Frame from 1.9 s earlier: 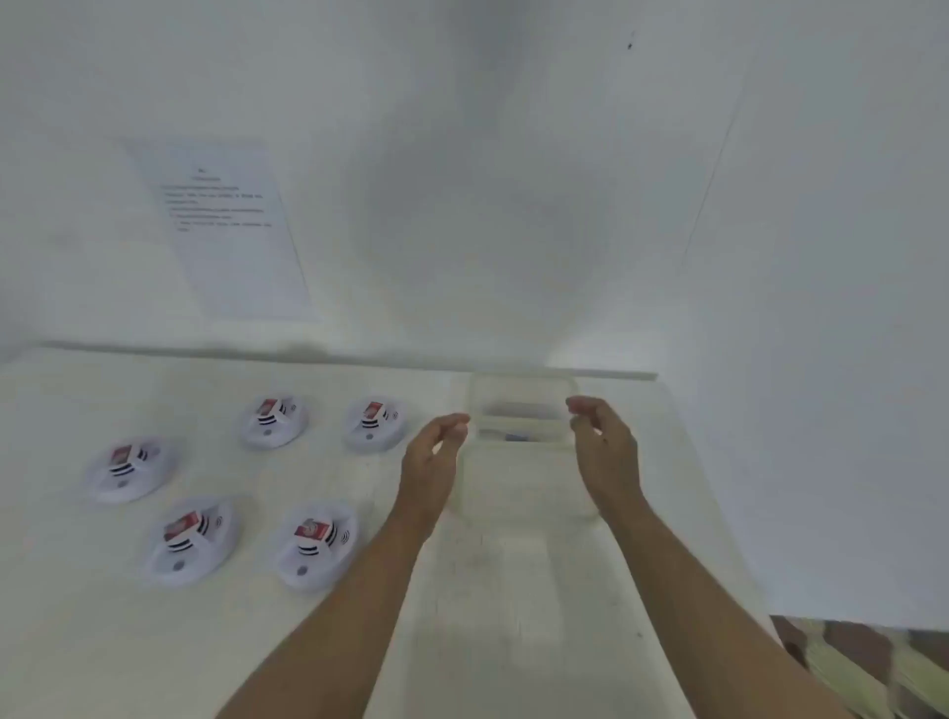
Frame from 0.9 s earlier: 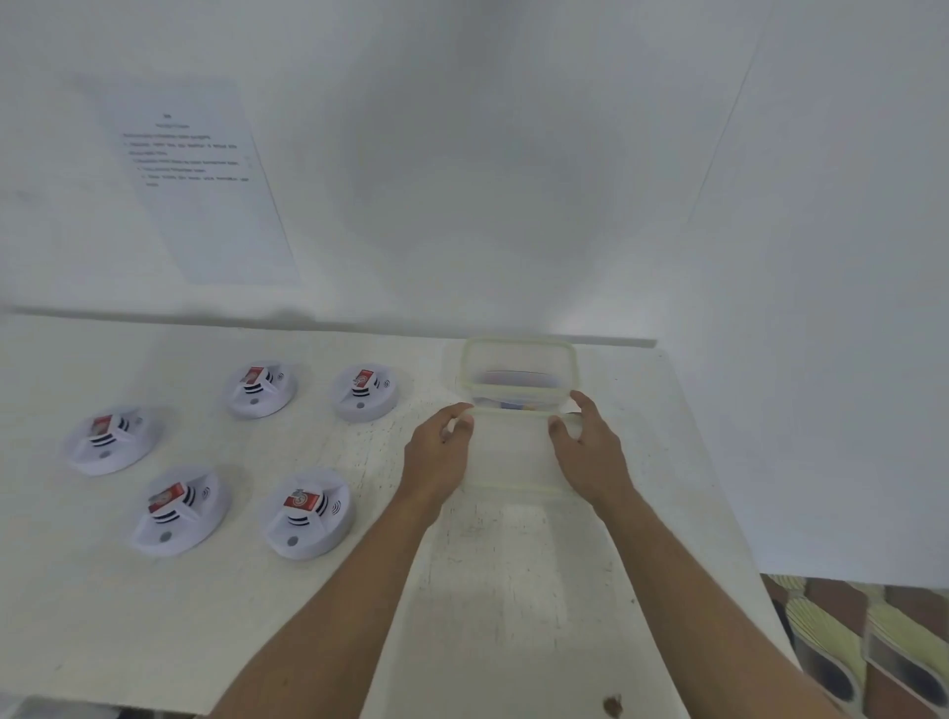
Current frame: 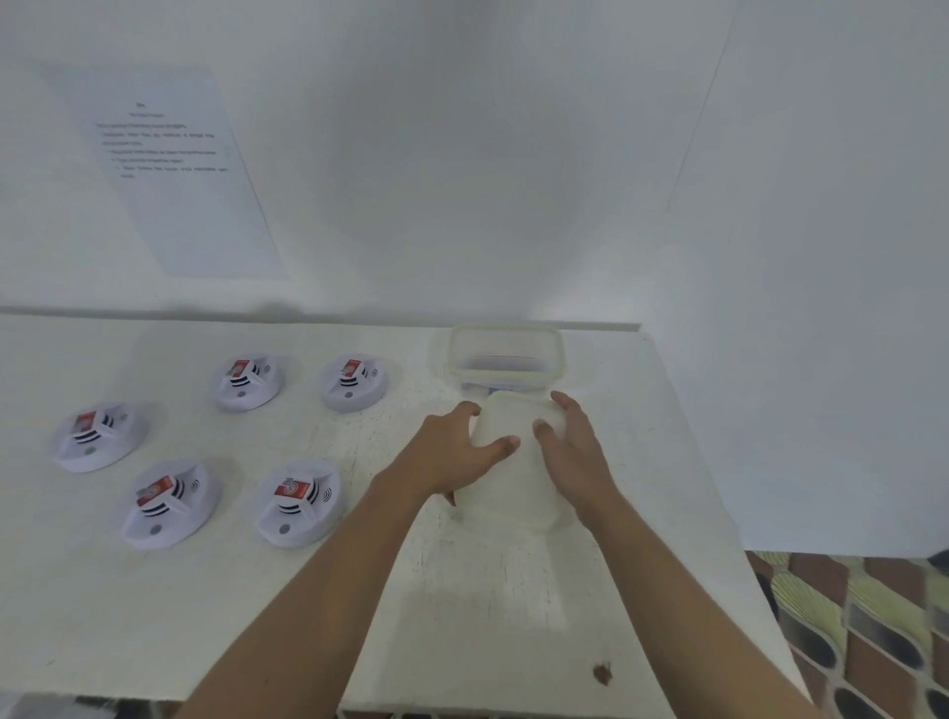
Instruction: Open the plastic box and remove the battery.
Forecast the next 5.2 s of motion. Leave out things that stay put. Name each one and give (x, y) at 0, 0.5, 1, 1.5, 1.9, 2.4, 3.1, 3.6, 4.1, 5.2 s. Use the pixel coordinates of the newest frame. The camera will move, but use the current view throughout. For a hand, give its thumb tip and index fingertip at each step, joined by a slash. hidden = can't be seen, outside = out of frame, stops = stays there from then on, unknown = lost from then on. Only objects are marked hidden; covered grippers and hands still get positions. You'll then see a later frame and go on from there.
clear lid with green seal: (513, 457) (509, 458) (509, 458) (517, 462) (520, 438) (517, 439) (515, 458) stops
left hand: (518, 435)/(483, 410) (496, 407)/(491, 401) (491, 415)/(481, 391) (494, 419)/(477, 389) (489, 418)/(464, 391) (492, 420)/(469, 393) (514, 444)/(475, 413) (505, 416)/(488, 388) (496, 416)/(463, 388) (506, 411)/(485, 389)
right hand: (545, 416)/(556, 387) (537, 417)/(547, 390) (532, 414)/(535, 388) (565, 412)/(552, 400) (569, 415)/(569, 401) (567, 415)/(566, 402) (553, 412)/(557, 393) (551, 414)/(547, 397) stops

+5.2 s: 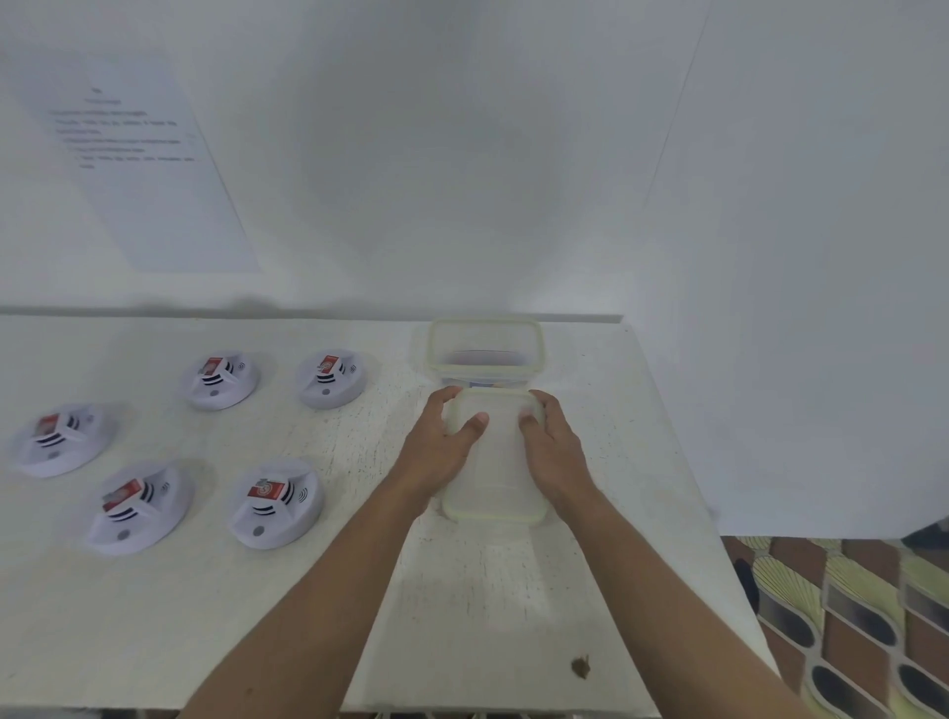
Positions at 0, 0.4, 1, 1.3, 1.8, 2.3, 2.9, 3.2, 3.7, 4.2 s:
clear lid with green seal: (494, 452) (501, 463) (498, 442) (493, 430) (491, 425) (484, 428) (485, 553) (490, 570) (482, 561) (479, 566)
empty clear plastic box: (494, 470) (501, 479) (498, 462) (494, 457) (488, 441) stops
left hand: (484, 407)/(464, 384) (471, 406)/(466, 398) (450, 413)/(437, 411) (442, 406)/(428, 405) (440, 402)/(422, 397) (392, 427)/(386, 407) (397, 553)/(390, 537) (425, 580)/(406, 543) (413, 584)/(405, 542) (430, 448)/(429, 438)
right hand: (531, 410)/(527, 391) (516, 408)/(507, 395) (551, 413)/(565, 409) (542, 394)/(559, 392) (557, 411)/(568, 413) (588, 420)/(579, 412) (589, 577)/(566, 566) (572, 595)/(555, 533) (557, 573)/(561, 535) (557, 460)/(549, 427)

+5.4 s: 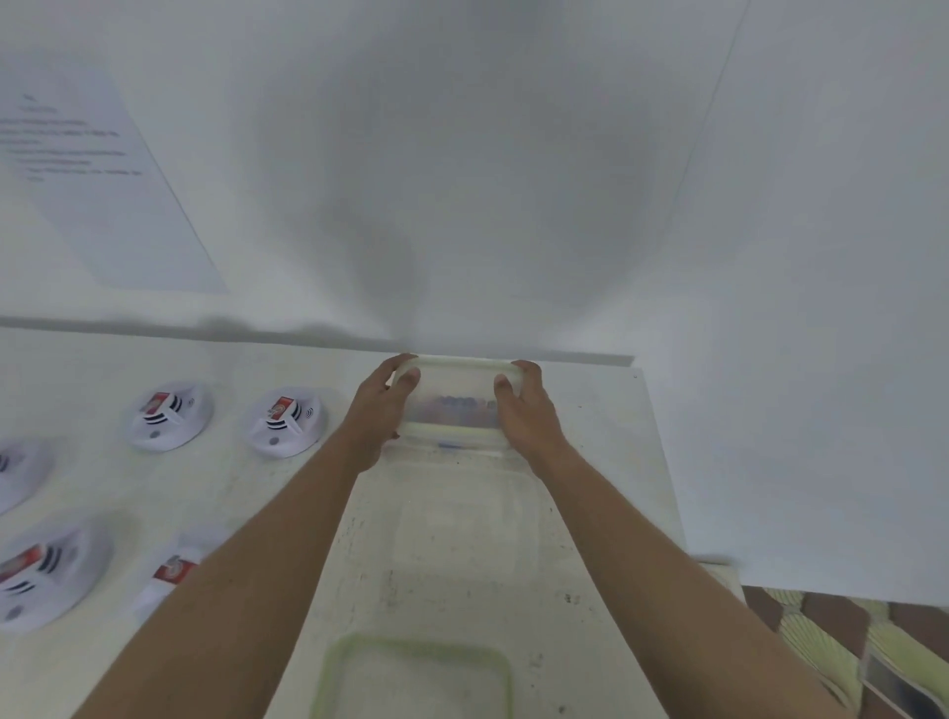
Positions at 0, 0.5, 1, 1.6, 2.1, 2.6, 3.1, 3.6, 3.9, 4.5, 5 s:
clear lid with green seal: (457, 394) (461, 392) (467, 384) (461, 385) (462, 386) (461, 387) (456, 388) (452, 395) (454, 397) (473, 392) (480, 397)
clear plastic box of batteries: (457, 418) (459, 415) (462, 408) (461, 412) (462, 412) (465, 409) (455, 409) (451, 418) (452, 419) (470, 412) (477, 418)
left hand: (418, 367)/(422, 358) (422, 363)/(420, 332) (464, 367)/(407, 374) (461, 368)/(428, 334) (464, 372)/(425, 330) (460, 367)/(411, 340) (426, 344)/(397, 340) (419, 359)/(412, 364) (424, 365)/(416, 356) (443, 365)/(403, 380) (463, 360)/(433, 336)
right hand: (501, 376)/(510, 365) (502, 370)/(512, 357) (494, 364)/(524, 350) (485, 358)/(504, 338) (488, 359)/(503, 339) (513, 377)/(521, 369) (505, 364)/(490, 367) (507, 373)/(498, 376) (511, 375)/(502, 377) (521, 368)/(539, 362) (512, 366)/(532, 346)

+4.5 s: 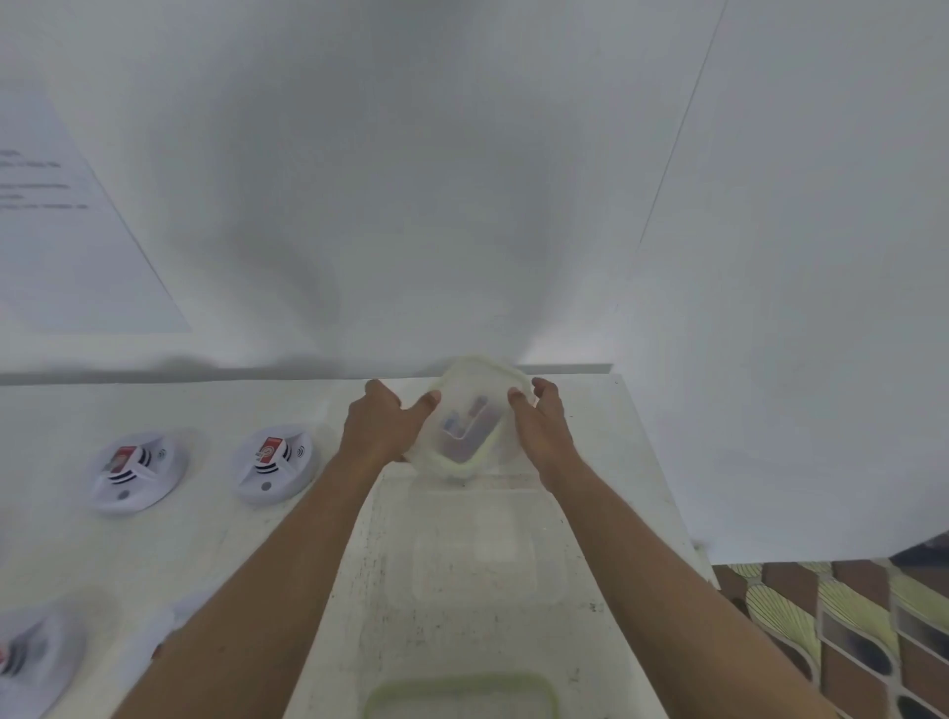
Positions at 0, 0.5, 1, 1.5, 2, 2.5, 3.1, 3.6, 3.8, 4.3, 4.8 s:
clear lid with green seal: (470, 414) (476, 417) (474, 417) (475, 416) (465, 419) (466, 425) (467, 426) (480, 415) (480, 416) (465, 574) outside
left hand: (441, 389)/(398, 408) (461, 383)/(424, 360) (467, 377)/(455, 356) (463, 377)/(445, 351) (431, 391)/(406, 375) (432, 397)/(407, 418) (426, 408)/(391, 431) (388, 397)/(389, 401) (374, 399)/(369, 395) (358, 531)/(346, 556) outside/(343, 692)
right hand: (517, 386)/(531, 377) (509, 385)/(523, 363) (511, 386)/(518, 362) (507, 386)/(526, 365) (508, 398)/(501, 397) (520, 397)/(530, 390) (530, 413)/(547, 409) (563, 399)/(564, 392) (576, 407)/(577, 394) (558, 526)/(558, 506) outside/(549, 662)

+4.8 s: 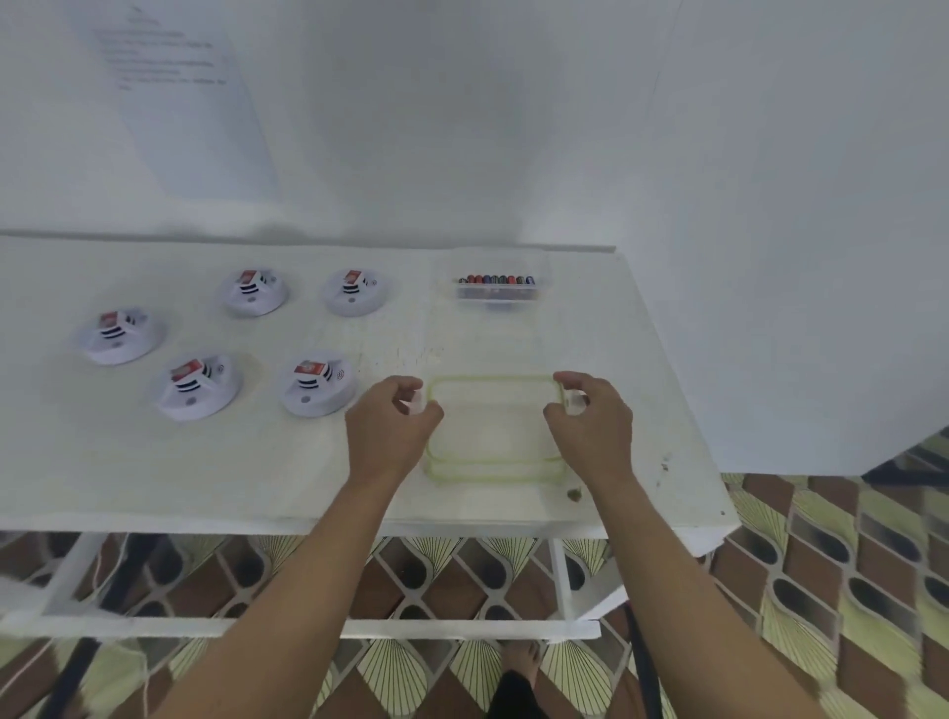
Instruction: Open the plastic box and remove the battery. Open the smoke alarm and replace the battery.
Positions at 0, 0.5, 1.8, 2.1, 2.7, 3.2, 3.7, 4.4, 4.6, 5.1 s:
clear lid with green seal: (494, 420) (495, 440) (488, 421) stops
white round smoke alarm: (317, 383) (317, 383) (317, 383) (309, 381) (338, 367) (341, 335) (388, 338) (416, 336) (421, 330) (422, 331)
white alarm mounting plate: hidden hidden hidden hidden hidden (212, 294) (309, 285) (367, 272) (367, 262) (367, 264)
left hand: (435, 402)/(423, 382) (440, 429)/(425, 401) (327, 399)/(327, 381) (260, 420)/(256, 396) (270, 424)/(272, 403) (266, 375)/(267, 358) (342, 323)/(362, 320) (384, 319)/(376, 292) (388, 338)/(390, 295) (398, 338)/(394, 296)
right hand: (554, 407)/(555, 375) (556, 431)/(557, 400) (389, 414)/(377, 386) (302, 409)/(310, 348) (299, 396)/(335, 324) (297, 353)/(341, 312) (372, 378)/(378, 297) (412, 374)/(400, 301) (417, 368)/(405, 301) (421, 368)/(407, 300)

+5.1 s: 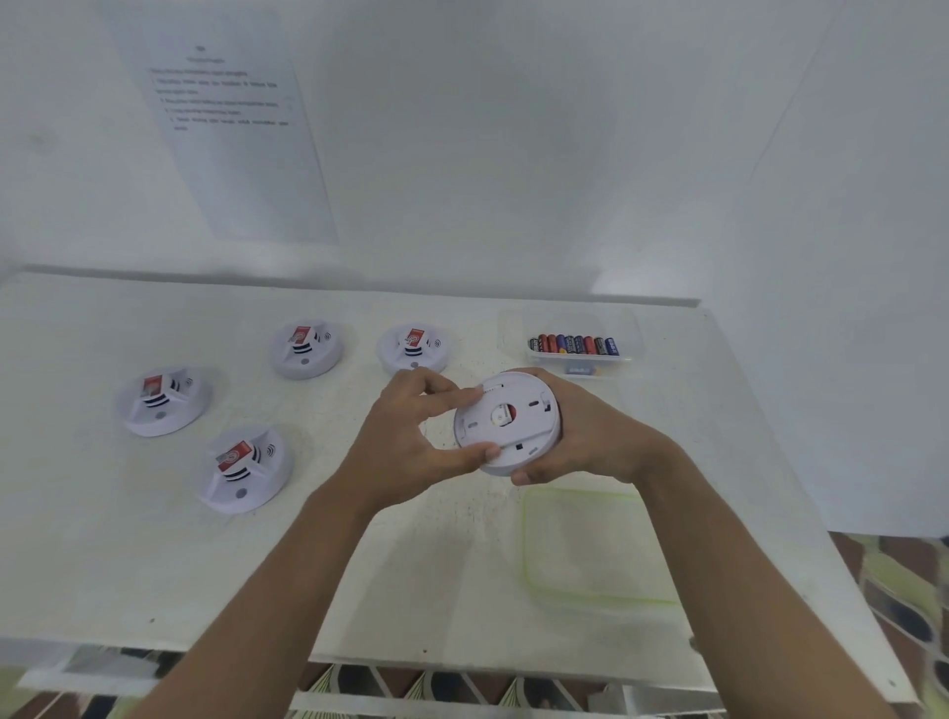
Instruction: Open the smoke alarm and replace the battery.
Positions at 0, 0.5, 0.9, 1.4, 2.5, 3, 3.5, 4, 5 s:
white round smoke alarm: (507, 422) (499, 417) (501, 413) (496, 417) (506, 411) (505, 427) (521, 374) (551, 404) (582, 377)
white alarm mounting plate: (503, 415) (492, 409) (492, 403) (490, 413) (407, 473) (416, 487) stops
left hand: (495, 452)/(483, 389) (492, 444)/(468, 394) (497, 436)/(471, 387) (491, 444)/(463, 397) (412, 498)/(387, 458) (464, 414)/(459, 402) (530, 420)/(500, 385) (518, 395)/(514, 366) (544, 345)/(556, 355)
right hand: (516, 481)/(494, 391) (506, 477)/(488, 385) (505, 473)/(493, 383) (500, 477)/(491, 385) (494, 469)/(505, 379) (505, 493)/(495, 386) (549, 376)/(550, 354) (569, 357)/(563, 361) (578, 432)/(566, 340)

